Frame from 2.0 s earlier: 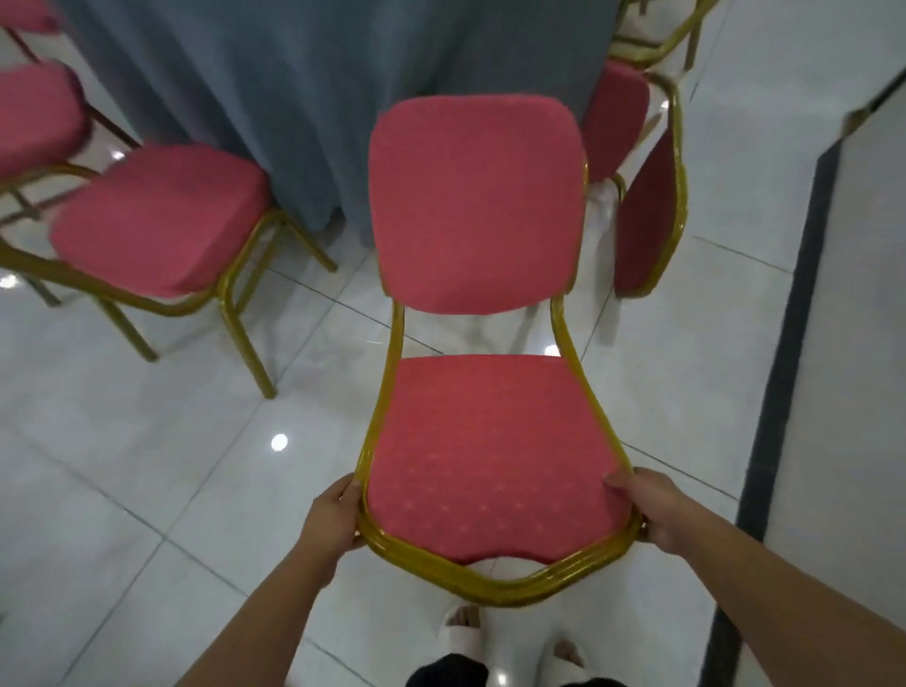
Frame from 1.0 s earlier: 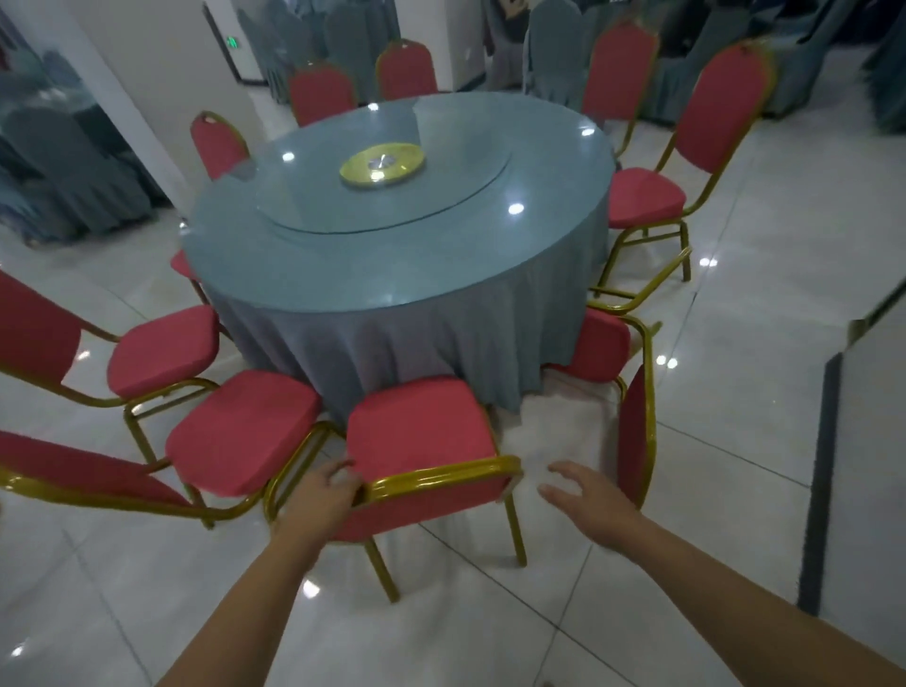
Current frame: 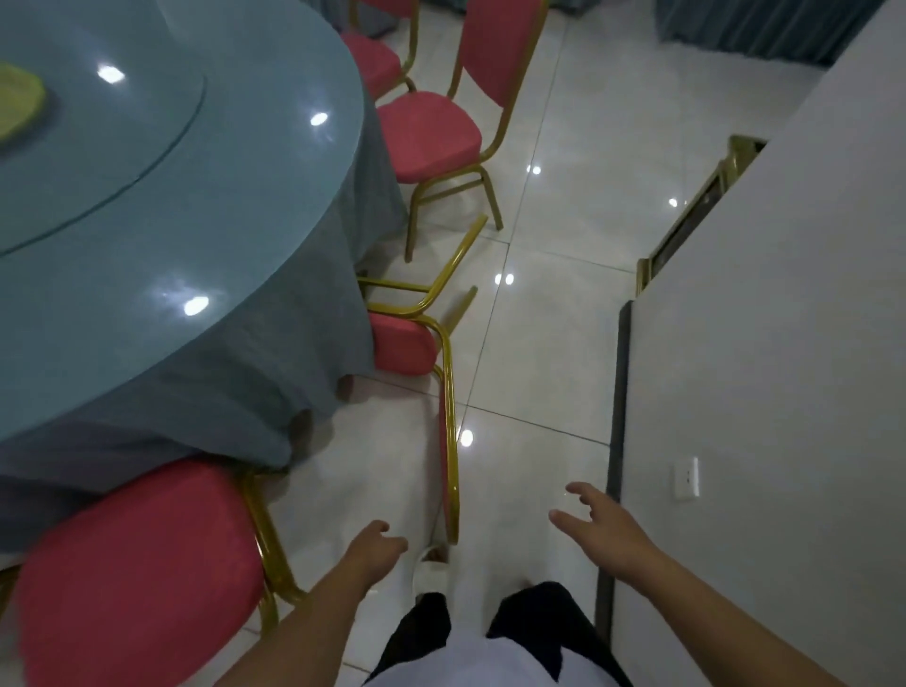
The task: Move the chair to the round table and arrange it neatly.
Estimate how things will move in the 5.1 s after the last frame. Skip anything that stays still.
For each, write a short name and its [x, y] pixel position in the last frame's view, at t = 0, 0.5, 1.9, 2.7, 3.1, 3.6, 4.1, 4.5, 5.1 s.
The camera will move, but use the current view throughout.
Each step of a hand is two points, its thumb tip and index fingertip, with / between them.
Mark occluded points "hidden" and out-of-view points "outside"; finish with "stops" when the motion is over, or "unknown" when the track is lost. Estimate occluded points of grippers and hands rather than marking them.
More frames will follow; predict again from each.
red chair with gold frame: [415, 347] [415, 347] [387, 327] [426, 300] [430, 324] [425, 332] [406, 344] stops
left hand: [405, 543]/[384, 526] [442, 523]/[425, 521] [379, 479]/[379, 464] [503, 385]/[512, 348] [577, 303]/[559, 302] [559, 324]/[533, 299] [453, 389]/[445, 376] [371, 612]/[330, 607] outside
right hand: [547, 509]/[564, 484] [526, 456]/[523, 432] [403, 427]/[392, 441] [541, 266]/[499, 239] [588, 242]/[560, 217] [590, 255]/[544, 235] [487, 278]/[471, 279] [373, 468]/[355, 468] outside

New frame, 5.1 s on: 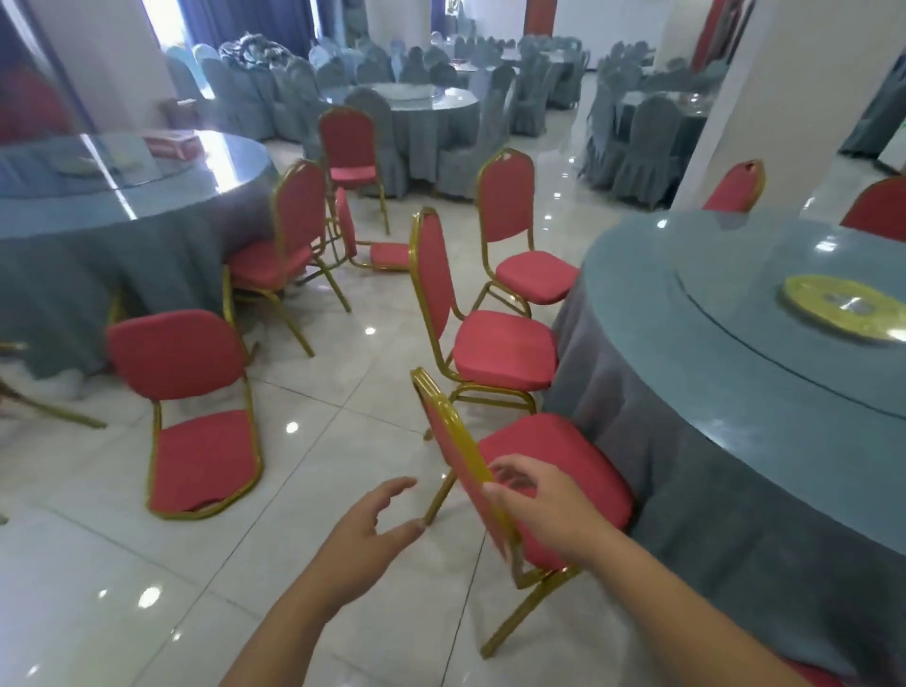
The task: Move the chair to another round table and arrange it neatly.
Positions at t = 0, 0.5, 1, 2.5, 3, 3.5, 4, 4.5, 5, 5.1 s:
red chair with gold frame: [181, 371] [181, 371] [181, 371] [192, 377] [142, 329] [89, 291] [96, 285] [189, 332] stops
left hand: [422, 515]/[418, 478] [183, 452]/[175, 433] [75, 414]/[68, 404] [155, 482]/[157, 489] [81, 442]/[83, 449] [15, 381]/[26, 390] outside/[2, 306] [15, 300]/[19, 310] outside outside
right hand: [482, 482]/[483, 465] [263, 394]/[269, 388] [185, 356]/[190, 355] [240, 451]/[236, 455] [198, 409]/[205, 411] [149, 345]/[167, 349] [135, 269]/[143, 279] [102, 268]/[115, 273] outside outside

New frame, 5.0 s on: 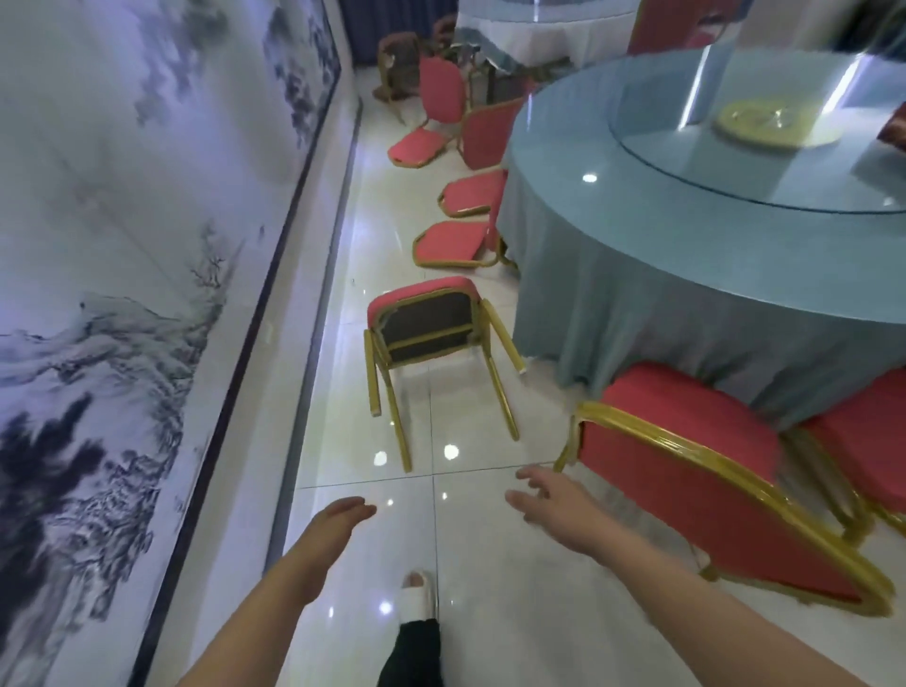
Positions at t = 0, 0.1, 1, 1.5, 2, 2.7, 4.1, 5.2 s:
red chair with gold frame: [425, 320] [425, 320] [425, 320] [428, 332] [434, 342] [429, 303] [432, 292] [426, 314]
left hand: [376, 507]/[369, 502] [361, 473]/[355, 470] [355, 285]/[352, 297] [374, 292]/[371, 313] [382, 300]/[383, 308] [374, 270]/[376, 277] [349, 152]/[340, 157] [339, 195]/[342, 193]
right hand: [505, 490]/[514, 475] [477, 456]/[489, 443] [449, 254]/[463, 262] [453, 278]/[460, 291] [457, 291]/[465, 295] [463, 246]/[469, 251] [407, 227]/[418, 234] [363, 126]/[407, 162]

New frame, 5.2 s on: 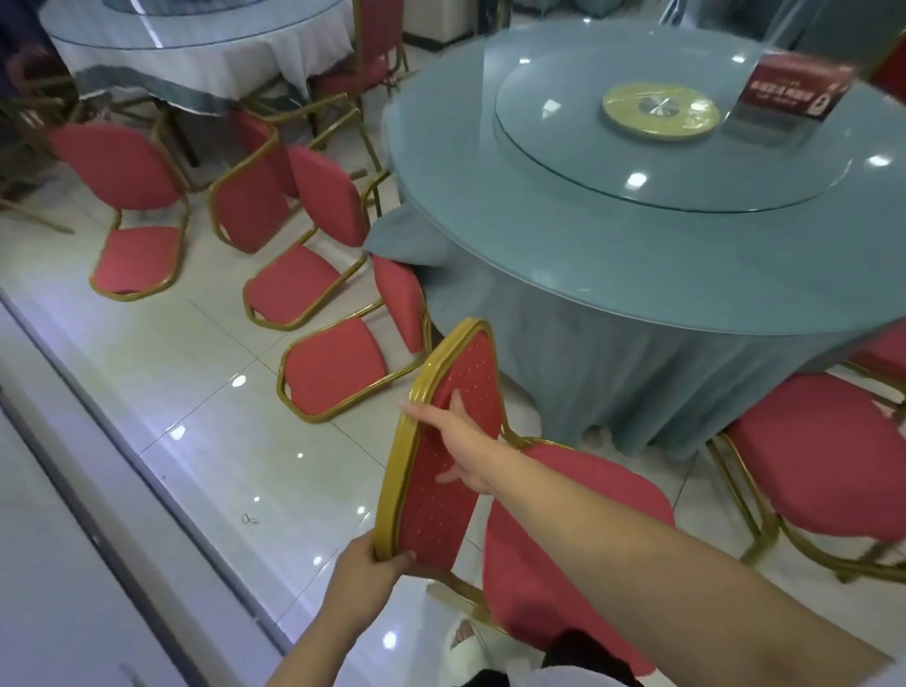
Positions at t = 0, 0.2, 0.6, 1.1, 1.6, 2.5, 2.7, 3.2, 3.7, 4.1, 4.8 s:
red chair with gold frame: [545, 538] [554, 515] [620, 470] [577, 417] stops
red chair with gold frame: [382, 333] [382, 333] [382, 333] [382, 333] [382, 333] [382, 333] [382, 333] [382, 333] [409, 309] [388, 282] [349, 263]
left hand: [412, 556]/[416, 549] [454, 576]/[462, 553] [542, 558]/[549, 487] [331, 390]/[333, 382] [255, 294]/[254, 295] [226, 219]/[230, 226] [230, 251]/[233, 254] [302, 327]/[309, 325] [300, 332]/[301, 335] [257, 272]/[258, 278] [241, 163]/[237, 175]
right hand: [389, 409]/[453, 390] [409, 433]/[469, 379] [520, 428]/[521, 377] [367, 351]/[375, 336] [380, 280]/[394, 288] [263, 264]/[276, 285] [256, 292]/[267, 312] [314, 378]/[321, 400] [322, 382]/[318, 394] [268, 337]/[264, 352] [224, 255]/[216, 249]

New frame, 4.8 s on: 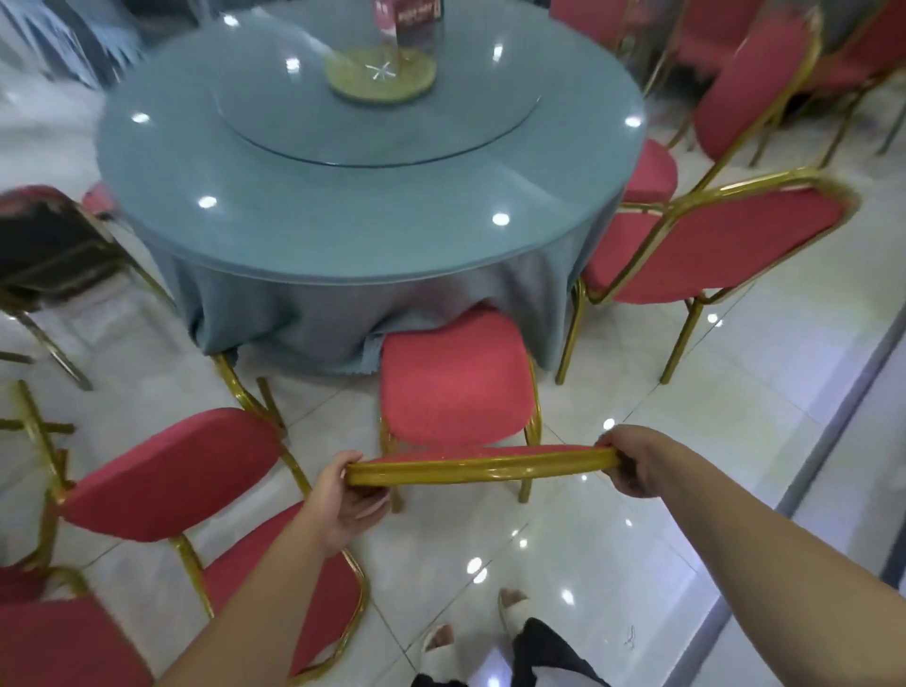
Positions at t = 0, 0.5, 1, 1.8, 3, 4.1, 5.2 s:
red chair with gold frame: [457, 397] [476, 380] [484, 370] stops
red chair with gold frame: [184, 496] [184, 496] [184, 496] [184, 496] [223, 502] [166, 455] hidden
left hand: [366, 456]/[380, 472] [394, 397]/[424, 430] [447, 439]/[459, 453] outside [238, 651]/[242, 654] outside outside
right hand: [602, 457]/[606, 459] [622, 387]/[624, 396] [559, 466]/[554, 470] [321, 592]/[339, 583] [336, 560]/[349, 564] [241, 527]/[231, 540] outside

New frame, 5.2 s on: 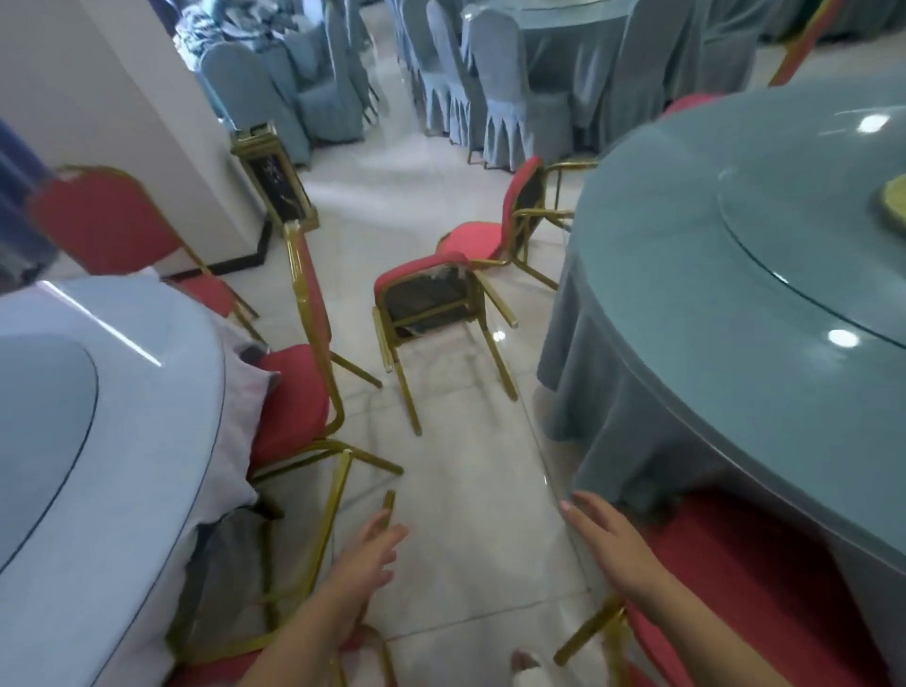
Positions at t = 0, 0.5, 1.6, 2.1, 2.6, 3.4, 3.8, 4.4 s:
red chair with gold frame: [428, 295] [428, 295] [428, 295] [431, 299] [437, 317] [434, 270] [434, 268] [450, 289]
left hand: [412, 526]/[396, 514] [358, 382]/[357, 386] [378, 252]/[377, 265] [381, 274]/[380, 291] [388, 286]/[390, 298] [376, 251]/[380, 257] [383, 253]/[382, 264] [420, 292]/[403, 301]
right hand: [560, 504]/[564, 493] [463, 354]/[476, 356] [464, 219]/[476, 229] [447, 237]/[458, 249] [451, 260]/[462, 268] [455, 217]/[460, 223] [468, 225]/[485, 232] [468, 274]/[468, 282]

